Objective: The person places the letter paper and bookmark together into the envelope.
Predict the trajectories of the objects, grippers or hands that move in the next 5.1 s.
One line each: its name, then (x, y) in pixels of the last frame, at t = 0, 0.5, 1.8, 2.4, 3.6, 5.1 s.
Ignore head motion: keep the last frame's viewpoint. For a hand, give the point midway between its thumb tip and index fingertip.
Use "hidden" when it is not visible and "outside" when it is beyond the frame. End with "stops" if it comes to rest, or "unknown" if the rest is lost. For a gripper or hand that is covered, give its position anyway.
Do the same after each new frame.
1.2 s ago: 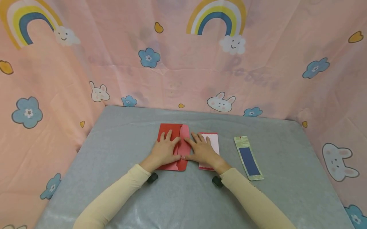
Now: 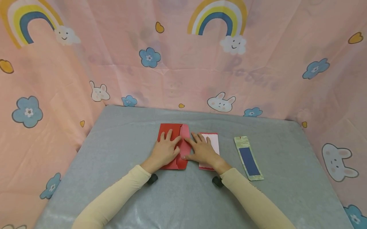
right hand: (189, 147) (189, 147) (193, 143) (207, 139) (218, 146) (216, 147)

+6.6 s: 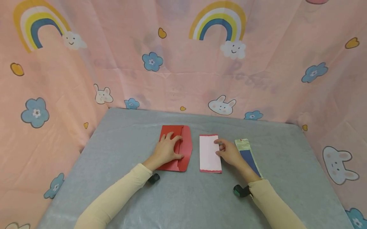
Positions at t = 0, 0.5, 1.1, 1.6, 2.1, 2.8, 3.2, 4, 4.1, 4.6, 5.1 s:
folded white letter paper with red edges: (210, 153) (209, 152) (204, 148) (197, 147) (194, 146) (191, 146) (188, 146) (186, 145) stops
right hand: (221, 147) (220, 144) (214, 141) (208, 140) (205, 140) (202, 139) (199, 139) (196, 138) stops

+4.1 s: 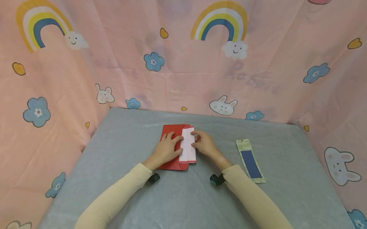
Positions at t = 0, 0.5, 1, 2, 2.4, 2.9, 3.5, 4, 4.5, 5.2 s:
right hand: (197, 138) (195, 138) (194, 139) (197, 138) (195, 138) (194, 138) (191, 137) (188, 138) stops

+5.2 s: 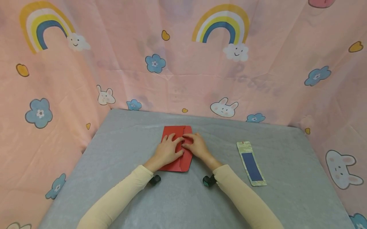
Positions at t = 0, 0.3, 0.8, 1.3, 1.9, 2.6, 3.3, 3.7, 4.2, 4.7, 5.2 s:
right hand: (188, 139) (188, 139) (188, 140) (194, 137) (206, 139) (235, 142) (249, 146) (249, 149) (248, 151) (251, 152) (250, 146)

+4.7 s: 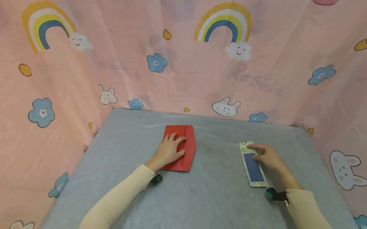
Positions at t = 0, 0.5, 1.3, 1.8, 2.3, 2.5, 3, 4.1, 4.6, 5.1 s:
green and blue bookmark: (253, 164) (250, 161) (238, 157) (233, 153) (227, 151) (224, 148) (217, 148) (202, 147) (198, 146) (194, 146)
right hand: (254, 152) (252, 146) (242, 143) (238, 139) (234, 140) (231, 140) (225, 140) (210, 140) (206, 140) (202, 140)

